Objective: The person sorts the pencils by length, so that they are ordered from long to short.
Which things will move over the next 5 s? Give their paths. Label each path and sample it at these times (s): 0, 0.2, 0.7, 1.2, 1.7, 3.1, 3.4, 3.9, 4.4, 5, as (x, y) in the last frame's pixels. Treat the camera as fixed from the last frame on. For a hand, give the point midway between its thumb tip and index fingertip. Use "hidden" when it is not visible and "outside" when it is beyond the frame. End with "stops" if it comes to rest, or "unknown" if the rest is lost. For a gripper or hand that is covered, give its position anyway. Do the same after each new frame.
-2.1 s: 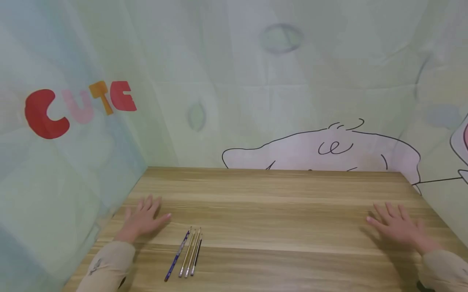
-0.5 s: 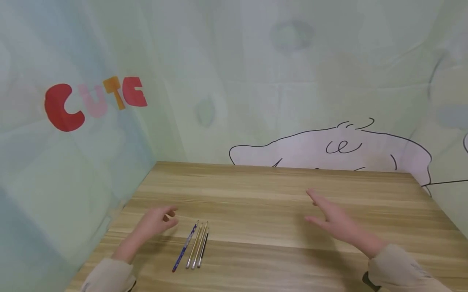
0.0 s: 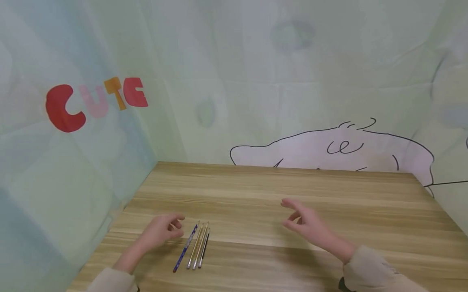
left hand: (177, 224) (177, 226) (179, 229) (180, 233) (181, 235) (183, 240) stops
right hand: (271, 210) (261, 214) (238, 228) (219, 233) (203, 230) (193, 235) (192, 236) (193, 240) (195, 243) (197, 244)

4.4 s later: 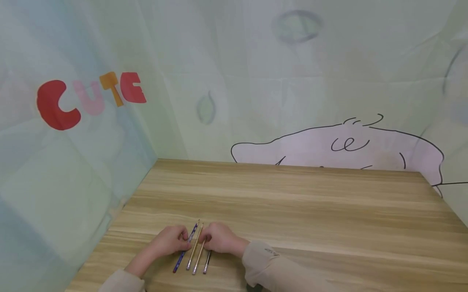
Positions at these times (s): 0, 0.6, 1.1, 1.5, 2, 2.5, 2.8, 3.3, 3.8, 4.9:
blue patterned pencil: (186, 246) (187, 246) (186, 246) (186, 246) (185, 246) (185, 246) (185, 245) (194, 238) (208, 234) (250, 237)
yellow pencil: (201, 250) (202, 251) (203, 251) (203, 250) (201, 250) (202, 249) (203, 247) (210, 242) (226, 236) (263, 237)
left hand: (182, 242) (182, 242) (181, 243) (181, 242) (180, 241) (180, 242) (181, 240) (190, 233) (203, 229) (244, 232)
right hand: (195, 243) (196, 244) (197, 245) (197, 244) (196, 243) (196, 242) (196, 239) (203, 233) (219, 228) (252, 230)

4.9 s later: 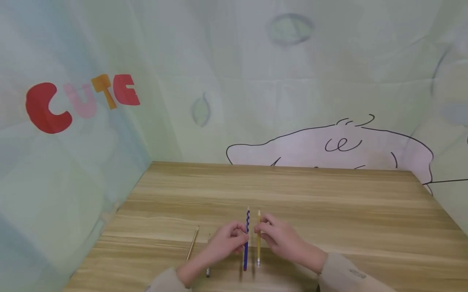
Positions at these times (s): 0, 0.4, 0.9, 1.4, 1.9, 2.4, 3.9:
blue patterned pencil: (246, 238) (256, 243) (260, 245) (260, 245) (259, 234) (256, 216) (254, 215)
yellow pencil: (259, 238) (265, 242) (268, 246) (268, 246) (269, 233) (273, 220) (270, 217)
left hand: (240, 234) (249, 238) (252, 239) (253, 240) (252, 229) (249, 213) (246, 214)
right hand: (248, 231) (255, 235) (257, 239) (256, 240) (258, 228) (263, 215) (260, 212)

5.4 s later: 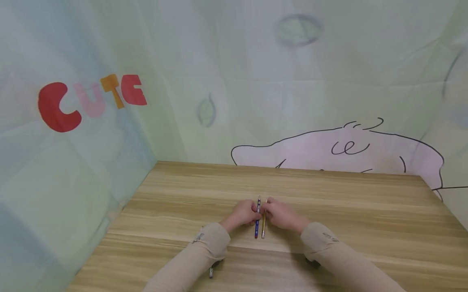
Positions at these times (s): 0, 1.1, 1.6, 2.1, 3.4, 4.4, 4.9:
short black pencil: (211, 272) (211, 272) (211, 272) (211, 272) (211, 272) (211, 272) (209, 254)
left hand: (250, 215) (250, 215) (251, 214) (248, 212) (196, 213) (189, 238) (190, 241)
right hand: (255, 213) (255, 214) (255, 213) (257, 213) (224, 226) (202, 247) (202, 249)

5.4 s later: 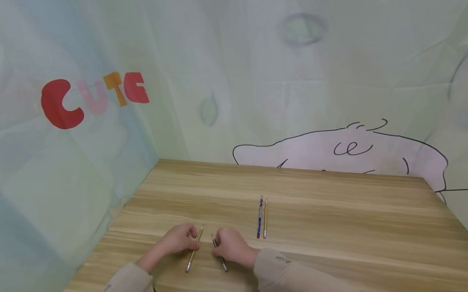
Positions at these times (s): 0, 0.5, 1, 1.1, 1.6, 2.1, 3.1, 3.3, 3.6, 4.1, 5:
yellow pencil: (195, 248) (194, 249) (195, 247) (197, 244) (211, 236) (236, 225) (272, 231) (274, 234) (278, 236) (275, 218) (272, 217)
short black pencil: (219, 253) (222, 254) (224, 254) (225, 253) (237, 243) (255, 230) (281, 235) (283, 238) (286, 239) (289, 239) (291, 240)
left hand: (191, 240) (189, 242) (191, 240) (192, 238) (205, 228) (229, 218) (264, 225) (267, 228) (270, 228) (267, 213) (265, 214)
right hand: (207, 248) (209, 250) (210, 249) (211, 248) (221, 235) (240, 220) (267, 226) (268, 229) (271, 229) (274, 229) (278, 230)

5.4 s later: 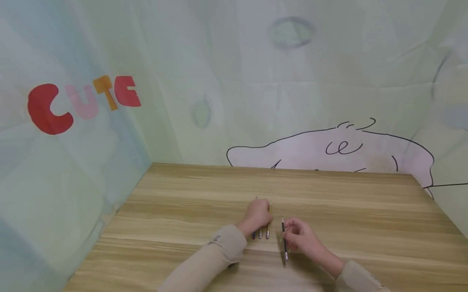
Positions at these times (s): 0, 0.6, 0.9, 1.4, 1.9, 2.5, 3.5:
short black pencil: (284, 238) (285, 235) (286, 234) (283, 228) (277, 215) (274, 219) (274, 223)
right hand: (273, 230) (275, 226) (275, 225) (273, 219) (268, 207) (264, 211) (264, 215)

